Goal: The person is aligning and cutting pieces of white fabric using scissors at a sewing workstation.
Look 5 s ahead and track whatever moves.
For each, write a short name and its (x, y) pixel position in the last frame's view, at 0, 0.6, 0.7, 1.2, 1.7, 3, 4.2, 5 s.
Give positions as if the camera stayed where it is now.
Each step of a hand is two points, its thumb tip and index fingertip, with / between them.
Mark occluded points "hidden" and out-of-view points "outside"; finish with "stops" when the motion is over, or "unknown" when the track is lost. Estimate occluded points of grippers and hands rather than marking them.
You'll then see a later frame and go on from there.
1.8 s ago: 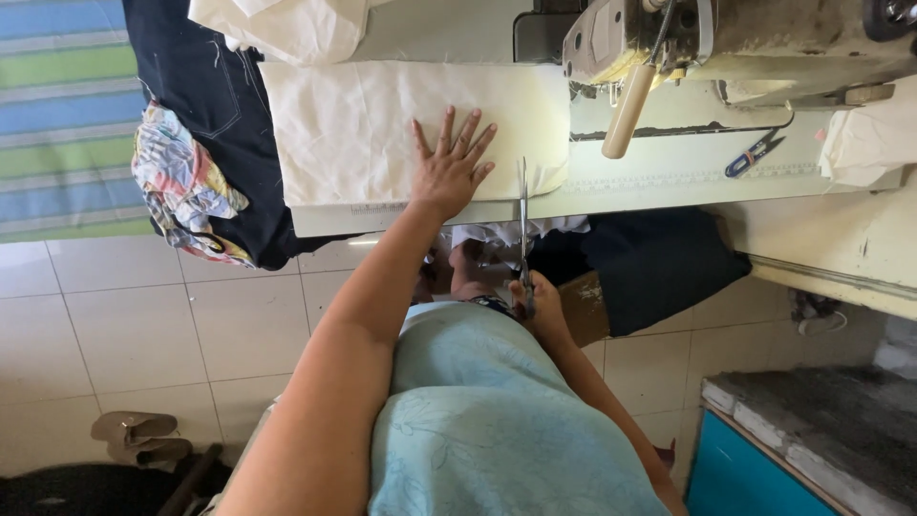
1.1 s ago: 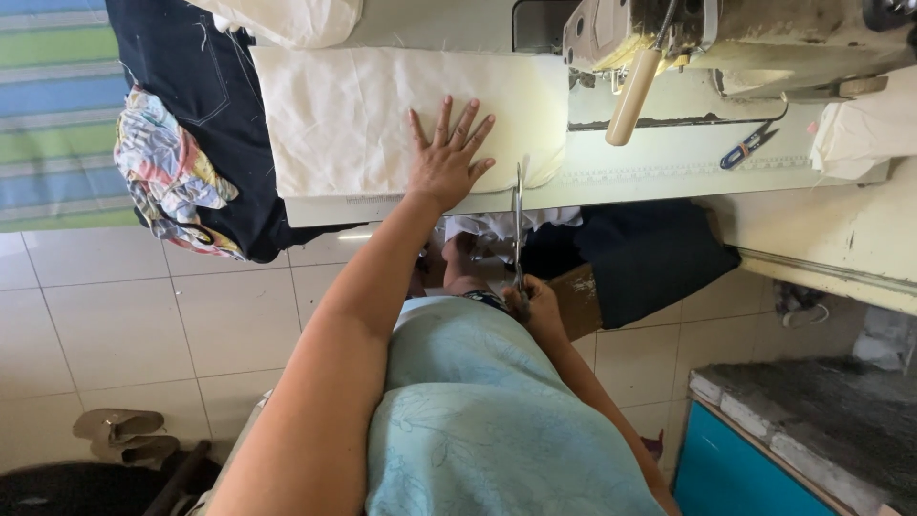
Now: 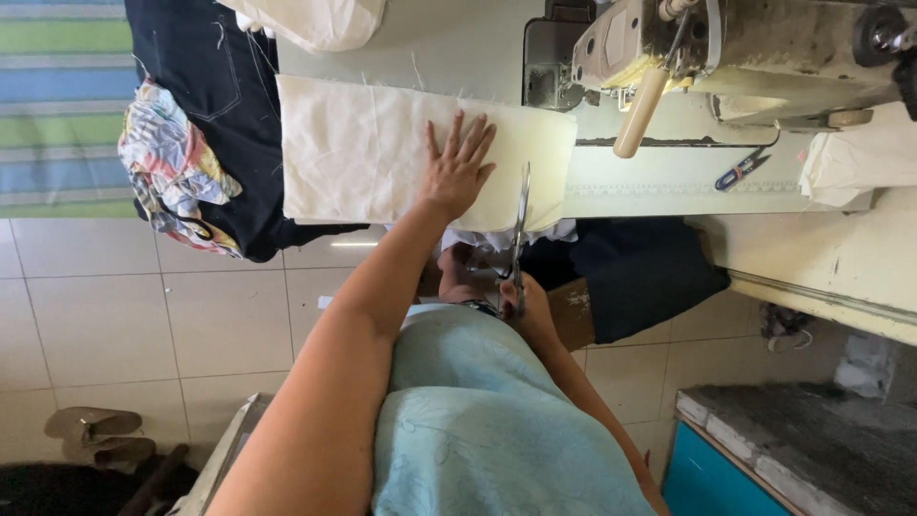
large metal scissors: (517, 247) (517, 234) (515, 229) (517, 229) (593, 232) (657, 175) stops
layered white fabric panel: (423, 158) (420, 165) (417, 170) (403, 179) (403, 131) outside outside outside
white fabric piece: hidden hidden hidden hidden hidden outside outside (473, 194)
left hand: (494, 164)/(495, 128) (496, 190)/(501, 149) (494, 195)/(499, 154) (489, 208)/(498, 170) (511, 173)/(511, 122) outside outside (481, 253)/(478, 202)
right hand: (499, 277)/(505, 291) (502, 258)/(501, 278) (502, 253)/(502, 271) (503, 254)/(504, 273) (560, 252)/(569, 264) (578, 141)/(582, 118) (562, 176)/(578, 141) (477, 219)/(471, 220)

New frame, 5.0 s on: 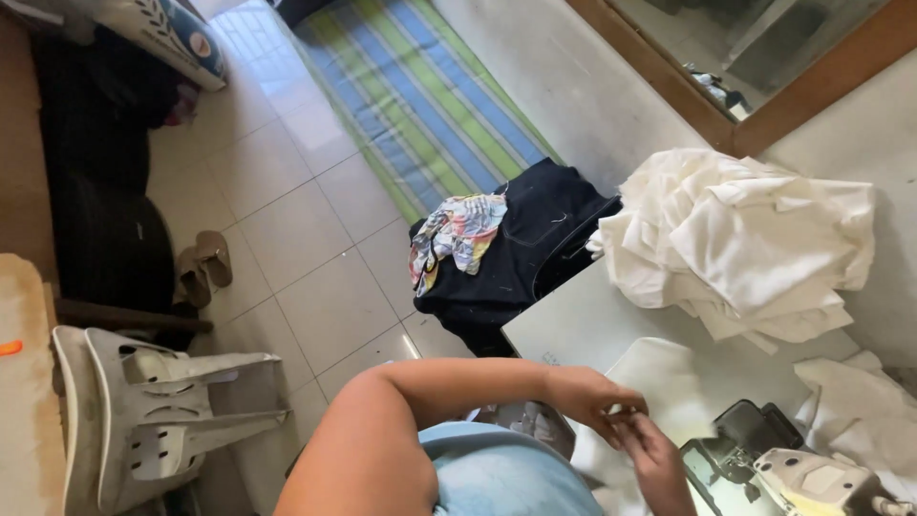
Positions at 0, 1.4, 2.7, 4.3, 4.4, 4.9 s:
white fabric piece: (645, 409) (598, 392) (571, 393) (571, 393) (571, 393) hidden
white fabric piece: (860, 416) (860, 416) (896, 329) (646, 355) (641, 371) (632, 379)
left hand: (615, 447)/(638, 417) (605, 391)/(633, 380) outside/(914, 290) (564, 263)/(576, 238) (556, 297)/(567, 273) (553, 334)/(569, 330)
right hand: (620, 427)/(611, 424) (664, 454)/(690, 439) (697, 468)/(725, 456) (727, 491)/(769, 499) outside unknown

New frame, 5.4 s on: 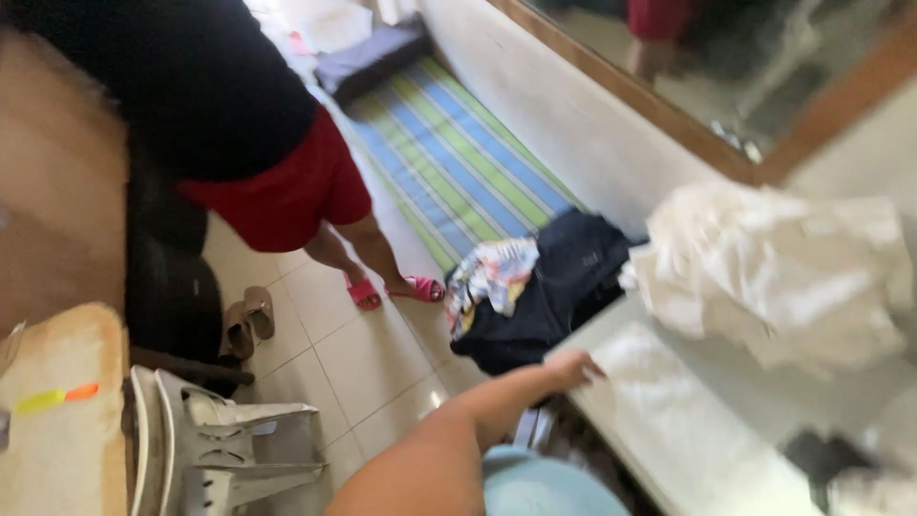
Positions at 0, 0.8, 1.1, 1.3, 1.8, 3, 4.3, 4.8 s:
white fabric piece: (681, 423) (704, 451) (704, 451) (726, 458) (706, 461) (724, 472) (724, 464) (715, 464)
left hand: (598, 383)/(613, 371) (589, 377)/(616, 365) (597, 375)/(616, 359) (620, 366)/(637, 360) (596, 401)/(598, 389) outside/(716, 511) (680, 407)/(699, 392) (676, 414)/(694, 395)
right hand: (760, 489)/(814, 491) outside outside outside outside (732, 503)/(699, 479) outside outside

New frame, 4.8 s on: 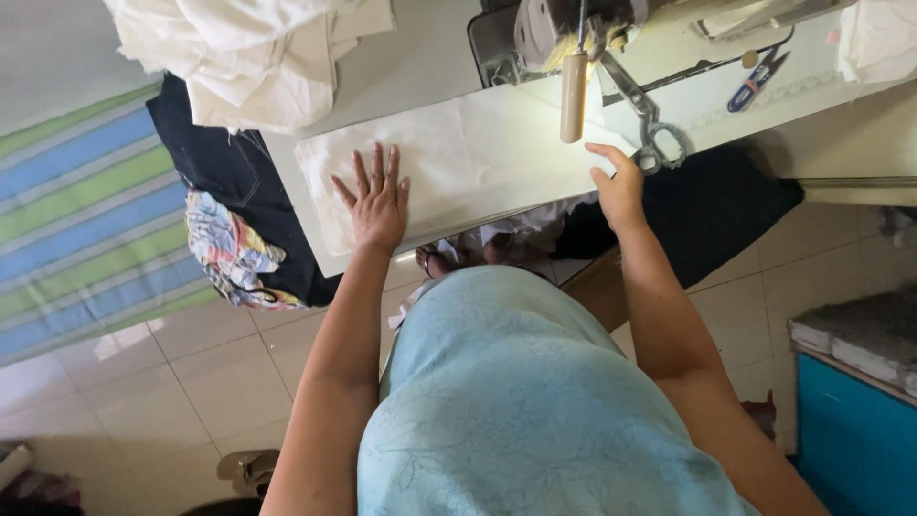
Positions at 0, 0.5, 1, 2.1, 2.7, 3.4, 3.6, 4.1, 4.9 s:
white fabric piece: outside outside outside outside outside (355, 190) (366, 198) (340, 226) (369, 153)
left hand: (407, 180)/(395, 147) (482, 186)/(488, 149) (480, 186)/(487, 150) (458, 4)/outside outside (331, 197)/(328, 179) (355, 198)/(341, 183) (345, 221)/(358, 220) (384, 165)/(371, 148)
right hand: (591, 167)/(586, 142) (603, 158)/(625, 129) (610, 171)/(623, 109) (544, 147)/(539, 124) (530, 223)/(520, 220) (415, 208)/(379, 206) (426, 247)/(383, 239) (360, 239)/(361, 237) (371, 166)/(376, 166)

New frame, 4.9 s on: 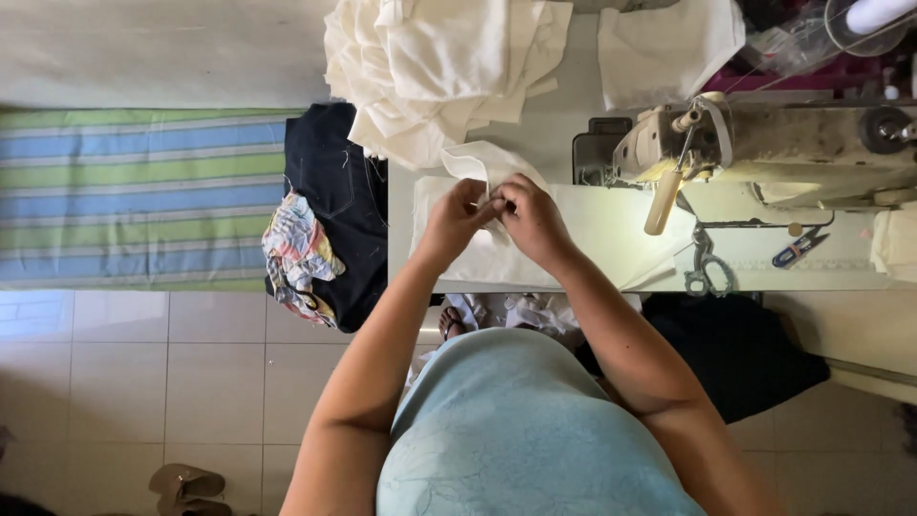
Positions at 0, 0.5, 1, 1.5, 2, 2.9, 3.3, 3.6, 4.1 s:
white fabric piece: (491, 193) (453, 141) (482, 212) (531, 214) (533, 224) (551, 226) (542, 221) (547, 220) (559, 221)
left hand: (499, 206)/(490, 192) (320, 154)/(312, 147) (372, 237)/(372, 247) (420, 255)/(415, 237) (420, 261)/(418, 242) (456, 246)/(457, 217) (571, 251)/(575, 228) (569, 249)/(576, 225) (567, 248)/(581, 222)
right hand: (494, 201)/(497, 202) (594, 156)/(590, 153) (606, 246)/(623, 244) (635, 255)/(678, 236) (637, 286)/(657, 261) (638, 278)/(684, 255) (629, 277)/(608, 251) (570, 268)/(586, 236) (669, 265)/(697, 258)

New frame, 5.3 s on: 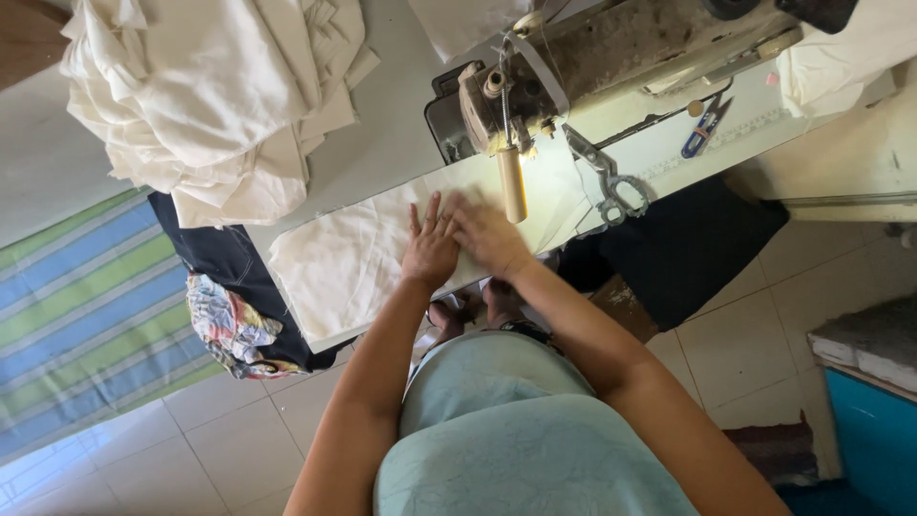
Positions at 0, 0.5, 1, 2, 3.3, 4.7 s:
white fabric piece: (423, 241) (439, 232) (439, 232) (439, 232) hidden hidden
white fabric piece: (466, 22) (466, 22) outside (347, 229) (378, 256) (396, 261)
left hand: (457, 237)/(465, 209) (390, 164)/(388, 145) (426, 27)/(418, 29) (381, 253)/(395, 238) (322, 306)/(296, 303) (358, 268)/(342, 239)
right hand: (439, 236)/(439, 203) (529, 187)/(535, 159) (526, 182)/(533, 154) (399, 238)/(393, 222) (517, 235)/(552, 210) (539, 242)/(572, 207)

